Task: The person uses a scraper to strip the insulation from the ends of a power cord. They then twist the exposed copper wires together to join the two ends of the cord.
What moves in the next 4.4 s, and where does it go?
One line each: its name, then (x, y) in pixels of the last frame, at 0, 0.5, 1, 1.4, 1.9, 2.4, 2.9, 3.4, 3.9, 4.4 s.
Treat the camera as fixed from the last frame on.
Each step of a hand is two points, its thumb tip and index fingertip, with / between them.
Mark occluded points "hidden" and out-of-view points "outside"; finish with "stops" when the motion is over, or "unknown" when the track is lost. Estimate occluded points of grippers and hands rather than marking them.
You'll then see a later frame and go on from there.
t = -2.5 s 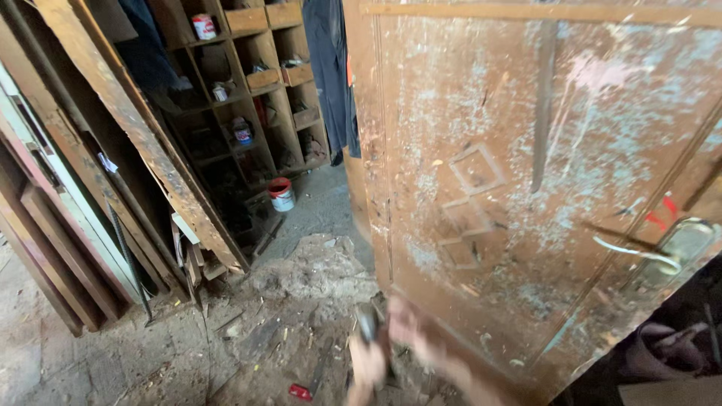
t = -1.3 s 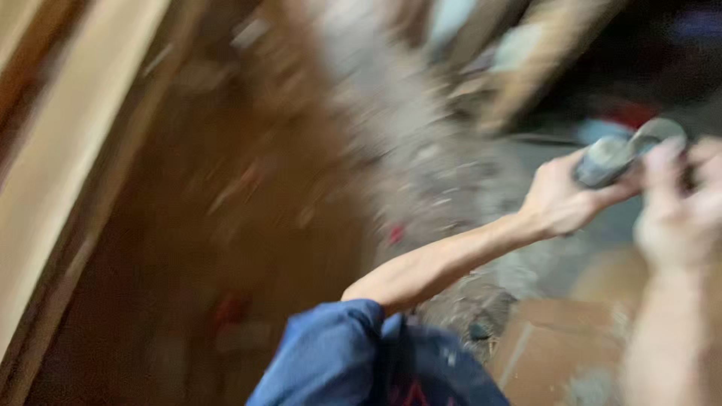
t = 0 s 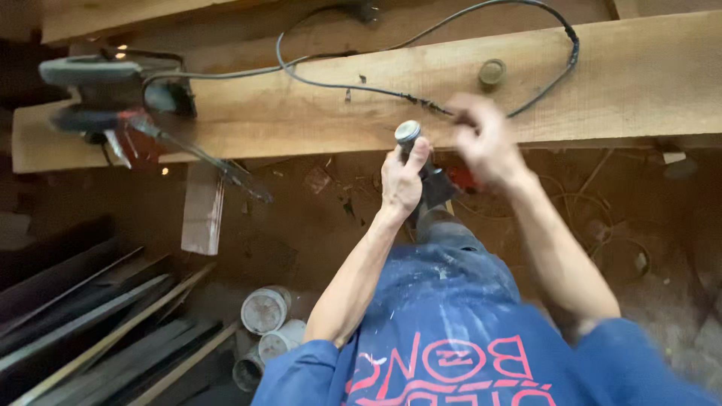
wide-bladed metal scraper: (422, 167) (526, 91) (492, 26) outside (489, 15) outside outside outside (442, 31) (394, 30)
black power cord with plug: (305, 81) (313, 33) (305, 14) (314, 9) outside outside (275, 36) (283, 24) (288, 22) (292, 19)
left hand: (424, 138)/(428, 145) (410, 72)/(405, 61) (399, 62)/(399, 56) (403, 61)/(402, 56) (397, 56)/(398, 52) (394, 42)/(390, 42) (386, 17)/(390, 20) (388, 34)/(393, 41) (392, 13)/(404, 19) (389, 5)/outside
right hand: (461, 129)/(454, 104) (517, 90)/(532, 66) outside outside outside outside outside outside (421, 41)/(445, 17) (396, 49)/(388, 51)

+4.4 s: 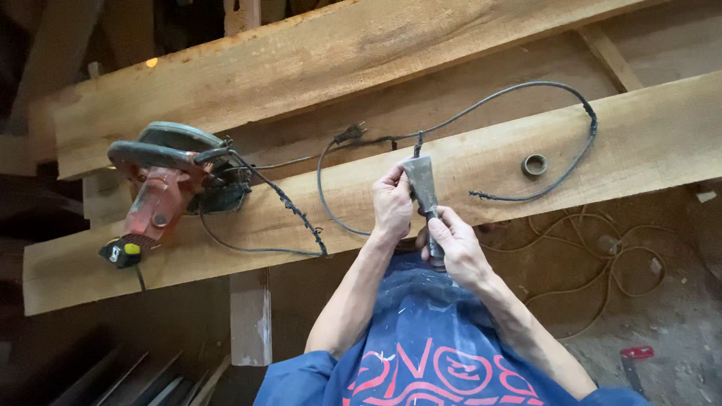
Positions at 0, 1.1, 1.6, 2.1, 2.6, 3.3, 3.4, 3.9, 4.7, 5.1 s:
wide-bladed metal scraper: (426, 201) (424, 240) (423, 246) (427, 249) (428, 254) (406, 259) (407, 259) (581, 167) (411, 249) (558, 180)
black power cord with plug: (332, 217) (331, 232) (328, 231) (336, 231) (332, 266) (325, 267) (325, 266) (315, 269) (323, 272) (312, 269)
left hand: (410, 168)/(419, 160) (404, 180)/(410, 170) (404, 202)/(414, 190) (396, 222)/(408, 212) (398, 230)/(408, 221) (386, 212)/(395, 198) (386, 215)/(395, 201) (367, 227)/(379, 229) (381, 216)/(388, 203) (374, 237)/(383, 227)
right hand: (435, 221)/(424, 217) (425, 252)/(413, 238) (425, 235)/(416, 244) (432, 244)/(424, 256) (428, 249)/(419, 255) (404, 246)/(400, 254) (406, 241)/(402, 252) (603, 140)/(576, 174) (407, 232)/(403, 241) (552, 145)/(540, 174)

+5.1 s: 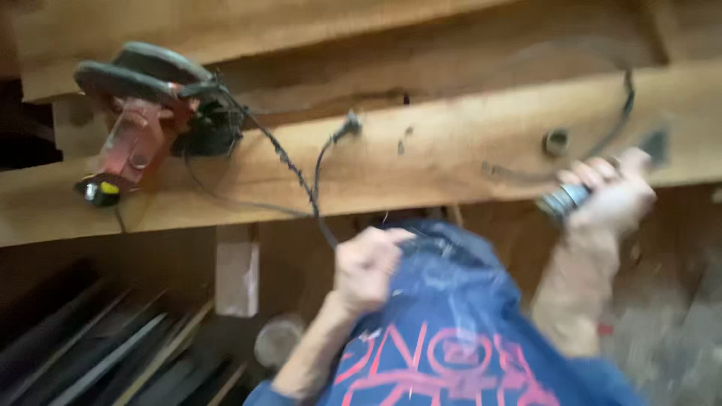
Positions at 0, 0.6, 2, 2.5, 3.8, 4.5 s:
wide-bladed metal scraper: (609, 175) (430, 221) (482, 150) stops
black power cord with plug: (327, 233) (326, 236) (322, 235) (330, 244) (317, 263) (328, 241)
left hand: (401, 208)/(412, 199) (399, 177)/(407, 164) (398, 171)/(404, 176) (391, 169)/(405, 177) (410, 195)/(406, 177) (383, 181)/(381, 174)
right hand: (612, 136)/(590, 165) (428, 203)/(419, 210) (415, 173)/(414, 168) (420, 181)/(422, 180) (419, 182)/(418, 184) (389, 161)/(391, 166)

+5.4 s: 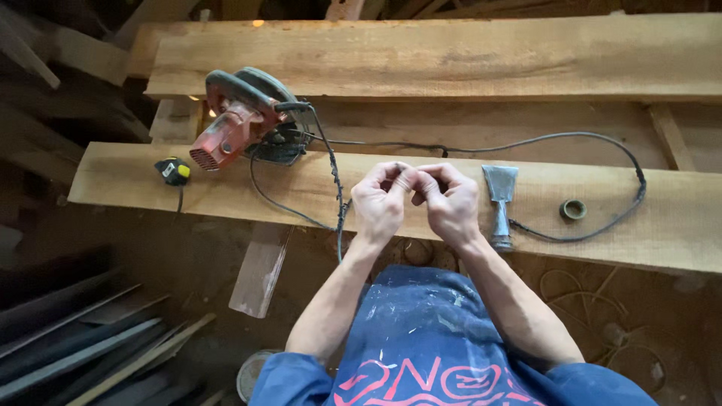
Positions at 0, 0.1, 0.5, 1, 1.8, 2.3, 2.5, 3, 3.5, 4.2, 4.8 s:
wide-bladed metal scraper: (500, 202) (500, 202) (500, 202) (500, 202) (500, 202) (500, 202) (500, 202) (500, 202) (500, 202) (494, 188) (516, 191)
black power cord with plug: (340, 254) (344, 257) (361, 249) (429, 240) (352, 249) (351, 241) (348, 243) (351, 248) (360, 243) (350, 252) (349, 249)
left hand: (412, 173)/(412, 173) (411, 168)/(410, 169) (436, 162)/(432, 162) (411, 107)/(412, 114) (441, 173)/(443, 179) (453, 186)/(453, 178) (452, 179)/(452, 174) (446, 164)/(437, 177) (472, 183)/(467, 197) (452, 176)/(448, 182) (440, 191)/(439, 187)
right hand: (421, 176)/(415, 175) (425, 175)/(419, 177) (455, 183)/(446, 190) (477, 230)/(474, 243) (464, 180)/(463, 178) (464, 175)/(462, 176) (458, 183)/(455, 177) (448, 188)/(443, 193) (475, 215)/(466, 225) (510, 222)/(482, 204) (518, 166)/(536, 156)

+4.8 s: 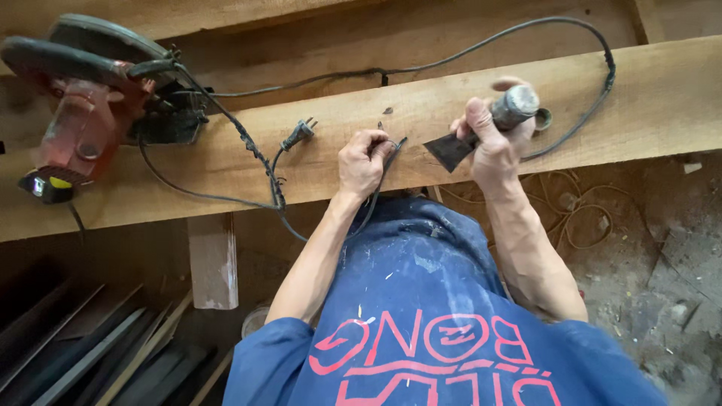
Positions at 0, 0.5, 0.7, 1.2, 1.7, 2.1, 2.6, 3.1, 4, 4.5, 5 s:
wide-bladed metal scraper: (474, 135) (459, 131) (456, 133) (435, 138) (425, 140) (417, 133) (425, 144) (411, 134) (438, 109) (445, 107) (445, 107)
black power cord with plug: (301, 237) (305, 234) (305, 236) (305, 237) (307, 239) (309, 239) (307, 235) (300, 238) (286, 239) (290, 231) (297, 239)
left hand: (388, 141)/(386, 137) (393, 147)/(387, 146) (393, 146)/(388, 146) (392, 146)/(389, 146) (390, 146)/(385, 146) (418, 152)/(414, 135) (432, 152)/(426, 138) (430, 147)/(420, 128) (395, 144)/(400, 141) (387, 139)/(398, 142) (412, 158)/(418, 158)
right hand: (474, 106)/(493, 87) (441, 123)/(487, 100) (445, 119)/(463, 97) (428, 120)/(447, 118) (416, 130)/(433, 124) (382, 139)/(401, 123) (379, 104)/(385, 49) (406, 135)/(400, 99) (437, 144)/(445, 132) (417, 139)/(415, 148) (406, 142)/(406, 138)

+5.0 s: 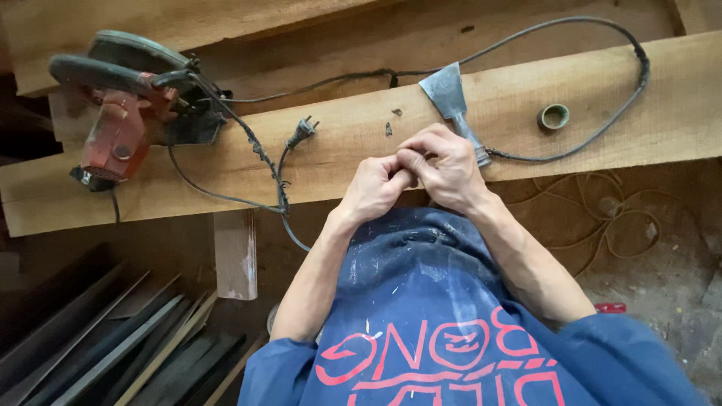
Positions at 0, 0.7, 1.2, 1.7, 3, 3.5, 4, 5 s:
wide-bladed metal scraper: (456, 113) (456, 113) (456, 113) (456, 113) (456, 113) (456, 113) (456, 113) (411, 169)
black power cord with plug: (301, 246) (276, 261) (290, 275) (283, 265) (320, 251) (310, 249) (307, 254) (301, 232)
left hand: (415, 170)/(423, 169) (408, 215)/(401, 210) (428, 286)/(437, 280) (416, 229)/(426, 227) (420, 178)/(428, 188) (402, 169)/(410, 186) (405, 161)/(403, 151) (377, 132)/(377, 126)
right hand: (407, 154)/(408, 150) (413, 214)/(416, 202) (450, 283)/(459, 273) (454, 216)/(455, 219) (431, 167)/(428, 169) (481, 83)/(477, 91) (416, 145)/(419, 140) (410, 199)/(415, 162)

